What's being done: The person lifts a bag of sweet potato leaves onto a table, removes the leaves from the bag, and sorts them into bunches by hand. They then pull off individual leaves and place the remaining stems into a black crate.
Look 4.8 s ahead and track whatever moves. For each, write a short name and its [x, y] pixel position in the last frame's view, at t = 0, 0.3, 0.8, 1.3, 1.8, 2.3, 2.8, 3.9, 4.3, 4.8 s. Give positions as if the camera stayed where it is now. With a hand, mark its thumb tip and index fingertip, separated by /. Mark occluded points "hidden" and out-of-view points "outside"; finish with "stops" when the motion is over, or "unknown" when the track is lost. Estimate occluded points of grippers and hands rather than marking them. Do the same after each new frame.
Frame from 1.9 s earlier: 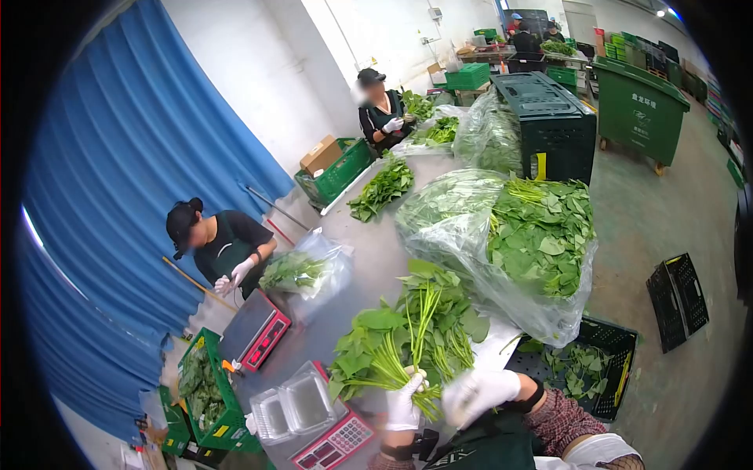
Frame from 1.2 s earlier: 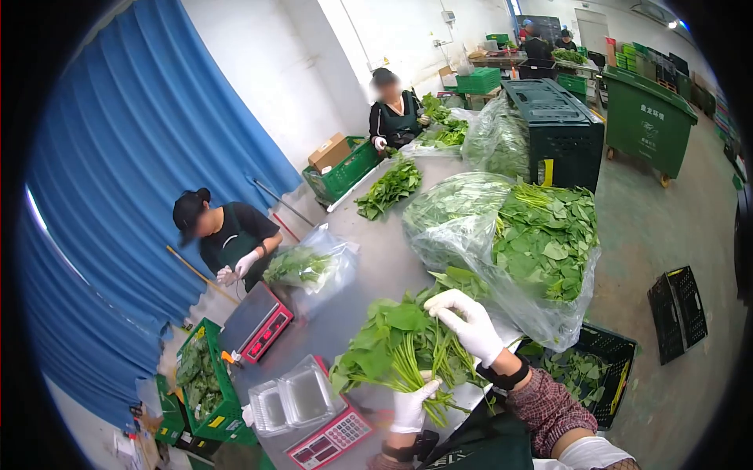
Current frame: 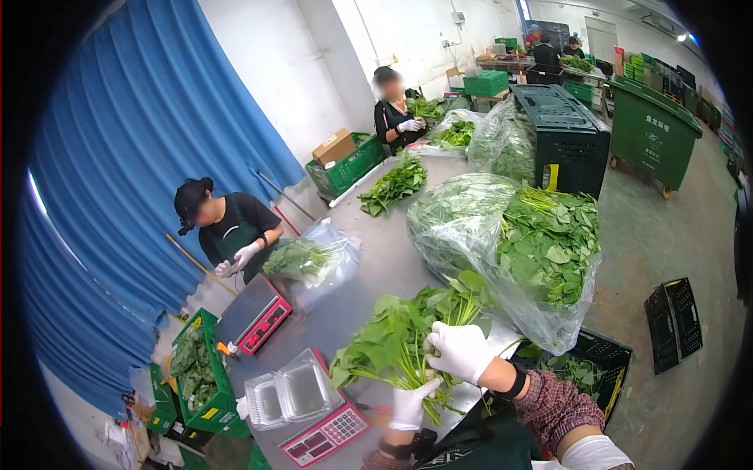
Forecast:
bunch of sweet potato leaves: [397, 347] [400, 344] [410, 340] [395, 345] [402, 343] [392, 350] [394, 350] [365, 365] [370, 351] [365, 350]
left hand: [439, 379]/[432, 373] [442, 377]/[434, 370] [443, 380]/[439, 372] [432, 377]/[428, 371] [434, 376]/[430, 370] [436, 379]/[431, 371] [441, 379]/[431, 368] [408, 376]/[401, 363] [386, 379]/[394, 373] [380, 375]/[390, 364]
right hand: [431, 353]/[435, 347] [437, 349]/[442, 345] [447, 358]/[442, 339] [436, 336]/[437, 328] [432, 328]/[443, 328] [416, 356]/[417, 319] [430, 358]/[411, 327] [434, 362]/[433, 358] [428, 357]/[432, 335] [438, 356]/[443, 328]

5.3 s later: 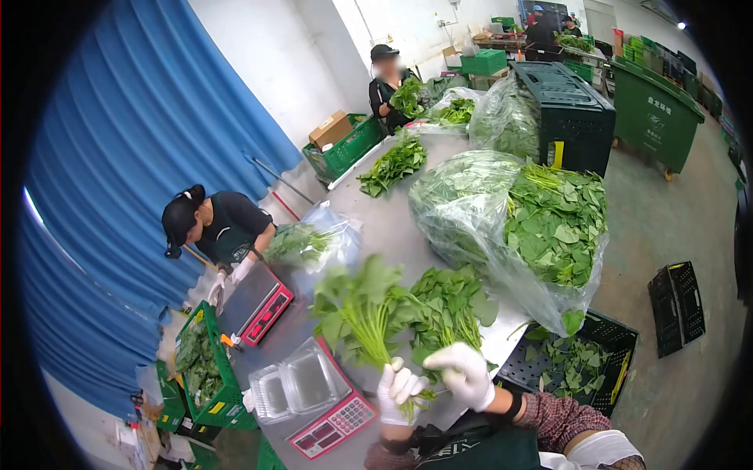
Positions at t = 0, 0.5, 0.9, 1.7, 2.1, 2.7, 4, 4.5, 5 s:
bunch of sweet potato leaves: [365, 320] [369, 318] [373, 313] [418, 320] [410, 318] [408, 325] [393, 342] [348, 358] [349, 356]
left hand: [384, 364]/[393, 369] [379, 369]/[388, 378] [378, 368]/[388, 378] [443, 365]/[451, 374] [453, 358]/[452, 358] [457, 377]/[450, 363] [443, 382]/[441, 370] [413, 374]/[407, 369] [408, 373]/[401, 370]
right hand: [434, 377]/[429, 363] [422, 334]/[421, 330] [417, 334]/[416, 325] [437, 317]/[437, 323] [514, 356]/[515, 349] [432, 350]/[430, 341] [436, 371]/[433, 363] [568, 313]/[575, 303] [488, 333]/[485, 337]

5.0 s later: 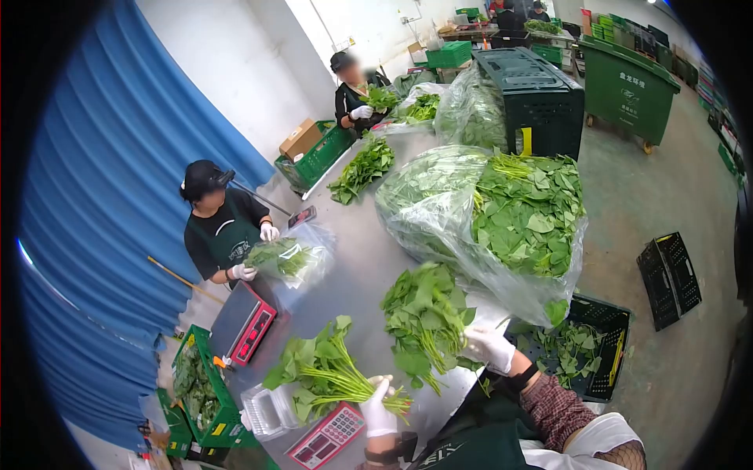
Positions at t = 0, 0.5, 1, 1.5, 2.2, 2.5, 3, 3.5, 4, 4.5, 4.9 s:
bunch of sweet potato leaves: [326, 370] [334, 343] [345, 343] [372, 332] [327, 359] [346, 343] [346, 355] [349, 354] [360, 350] [365, 344] [360, 354]
leafy sweet potato sprig: [438, 315] [422, 322] hidden hidden hidden hidden hidden hidden hidden hidden hidden
left hand: [386, 382]/[379, 379] [404, 360]/[397, 352] [414, 360]/[414, 359] [427, 368]/[427, 363] [378, 360]/[377, 359] [407, 364]/[404, 359] [407, 370]/[407, 362] [419, 376]/[416, 370] [424, 372]/[419, 369] [432, 372]/[421, 368] [416, 375]/[412, 373]
right hand: [464, 334]/[462, 339] [442, 373]/[449, 364] [462, 365]/[468, 360] [448, 382]/[444, 373] [560, 307]/[548, 308] [445, 364]/[435, 369] [429, 371]/[429, 365] [427, 378]/[425, 367] [457, 370]/[457, 370] [423, 370]/[433, 346] [420, 365]/[423, 367]

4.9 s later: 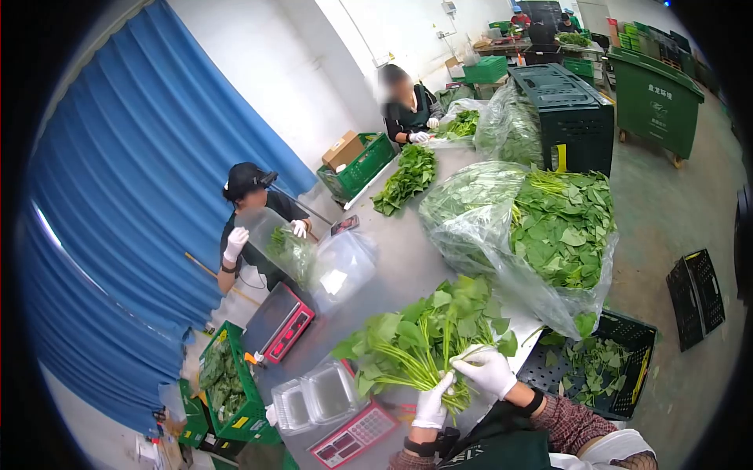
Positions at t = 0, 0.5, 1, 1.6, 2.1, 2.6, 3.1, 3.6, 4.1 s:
bunch of sweet potato leaves: [400, 352] [384, 351] [418, 342] [426, 338] [425, 340] [398, 344] [424, 356] [375, 368] [374, 367]
left hand: [451, 376]/[447, 374] [431, 364]/[437, 363] [448, 380]/[457, 383] [449, 378]/[453, 380] [447, 383]/[457, 386] [440, 372]/[448, 370] [459, 383]/[465, 381] [415, 383]/[420, 381] [419, 379]/[421, 376]
right hand: [457, 364]/[459, 367] [575, 325]/[563, 321] [462, 327]/[457, 299] [459, 359]/[453, 350] [458, 368]/[457, 361] [564, 361]/[569, 341] [447, 400]/[452, 371] [488, 299]/[489, 280] [492, 320]/[490, 321]

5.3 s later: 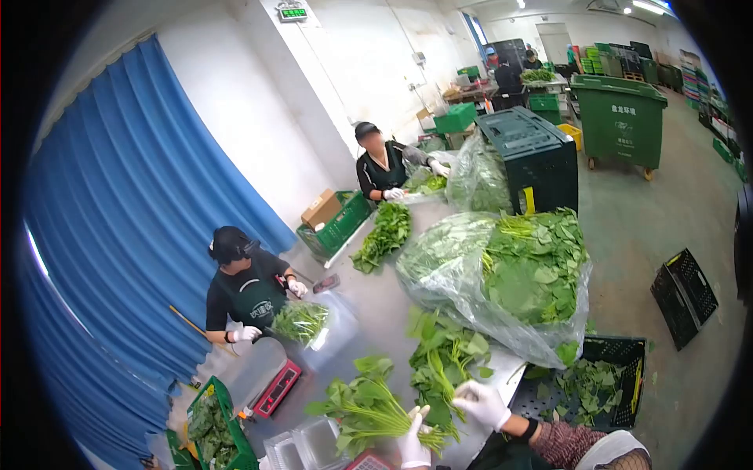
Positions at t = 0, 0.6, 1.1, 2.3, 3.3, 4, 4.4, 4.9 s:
bunch of sweet potato leaves: [367, 409] [368, 405] [396, 385] [401, 390] [357, 401] [365, 414] [383, 396] [396, 385]
leafy sweet potato sprig: [438, 358] [409, 378] hidden hidden hidden hidden hidden hidden
leafy sweet potato sprig: hidden hidden hidden hidden hidden [458, 351] [417, 355] hidden
left hand: [421, 416]/[416, 409] [434, 413]/[423, 414] [462, 401]/[453, 394] [456, 413]/[446, 409] [401, 413]/[401, 422] [409, 417]/[405, 415] [443, 409]/[434, 406] [446, 416]/[437, 412]
right hand: [454, 403]/[458, 397] [453, 418]/[456, 410] [484, 401]/[482, 399] [447, 414]/[453, 403] [491, 396]/[491, 394] [465, 390]/[468, 389] [458, 415]/[459, 410] [442, 401]/[436, 401]

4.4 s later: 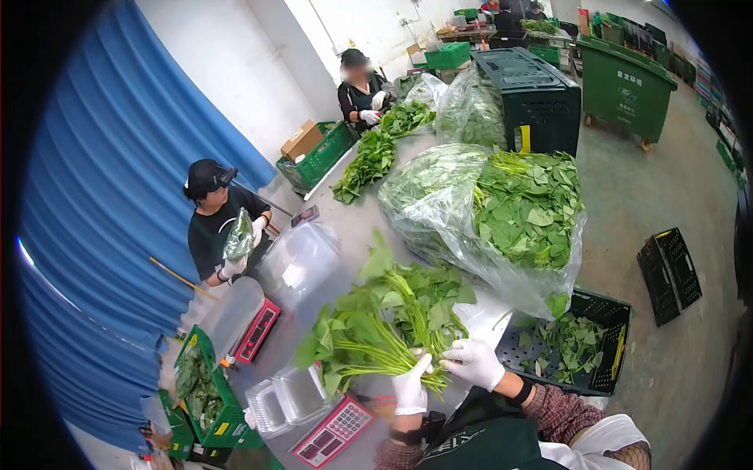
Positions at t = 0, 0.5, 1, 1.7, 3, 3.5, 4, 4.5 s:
bunch of sweet potato leaves: [362, 341] [377, 328] [360, 342] [384, 324] [363, 334] [395, 322] [381, 319] [409, 316]
left hand: [428, 357]/[418, 353] [431, 364]/[421, 359] [405, 352]/[404, 352] [432, 358]/[432, 355] [422, 359]/[414, 358] [429, 367]/[432, 364] [414, 354]/[420, 351] [436, 365]/[440, 356]
right hand: [445, 364]/[446, 359] [427, 349]/[421, 348] [464, 363]/[463, 363] [434, 347]/[442, 342] [506, 419]/[489, 425] [439, 340]/[434, 338] [526, 389]/[511, 395] [439, 358]/[437, 348]

